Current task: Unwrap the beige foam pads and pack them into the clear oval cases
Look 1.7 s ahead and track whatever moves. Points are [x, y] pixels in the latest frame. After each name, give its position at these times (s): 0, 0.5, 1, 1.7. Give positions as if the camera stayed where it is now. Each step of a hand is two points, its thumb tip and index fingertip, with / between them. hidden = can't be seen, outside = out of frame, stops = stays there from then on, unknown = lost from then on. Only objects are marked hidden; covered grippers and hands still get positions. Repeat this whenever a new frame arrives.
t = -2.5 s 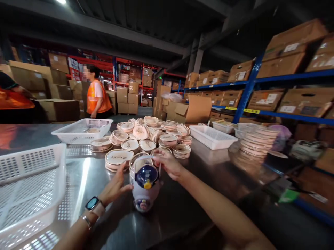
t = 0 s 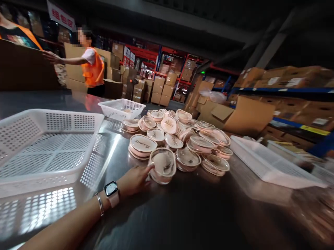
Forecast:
clear oval case with pink trim: [162, 165] [166, 168] [171, 168] [169, 173]
left hand: [151, 182]/[155, 168] [153, 175]/[159, 173] [107, 140]/[103, 132] [146, 169]/[147, 147]

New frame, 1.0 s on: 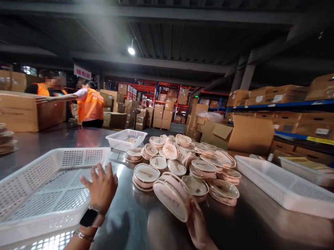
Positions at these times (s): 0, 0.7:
left hand: [113, 172]/[110, 165] [148, 200]/[149, 176]
right hand: [191, 200]/[186, 194] [189, 207]/[177, 203]

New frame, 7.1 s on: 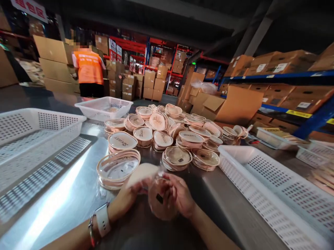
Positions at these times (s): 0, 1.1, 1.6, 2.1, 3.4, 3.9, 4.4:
pair of beige foam pads: [154, 189] [154, 183] [153, 182] [153, 193] [147, 193] [148, 190] [152, 192]
left hand: [148, 181]/[152, 182] [156, 189]/[149, 197] [156, 187]/[147, 195] [155, 183]/[149, 192] [150, 185]/[152, 187] [157, 193]/[153, 196] [160, 205]/[157, 197]
right hand: [168, 174]/[161, 178] [158, 183]/[158, 184] [158, 183]/[158, 180] [154, 230]/[158, 217] [152, 242]/[145, 234] [157, 188]/[157, 193] [163, 182]/[162, 185]

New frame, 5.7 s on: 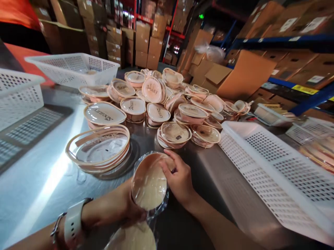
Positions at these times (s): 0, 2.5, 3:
pair of beige foam pads: [145, 205] [144, 170] [191, 187]
right hand: [162, 162]/[162, 151] [153, 170]/[147, 177] [182, 161]/[179, 157]

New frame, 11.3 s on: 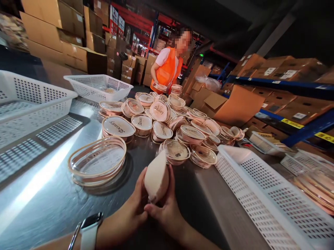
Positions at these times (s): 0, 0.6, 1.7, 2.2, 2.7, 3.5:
pair of beige foam pads: [157, 178] [146, 170] [151, 180] [149, 182] [152, 183] [153, 175]
left hand: [156, 207]/[148, 168] [141, 171]/[140, 156] [143, 174]/[139, 155] [146, 176]/[141, 161] unknown
right hand: [149, 203]/[167, 166] [152, 191]/[159, 165] [166, 196]/[157, 163] [154, 215]/[156, 167] [159, 208]/[158, 166] [147, 196]/[157, 164]

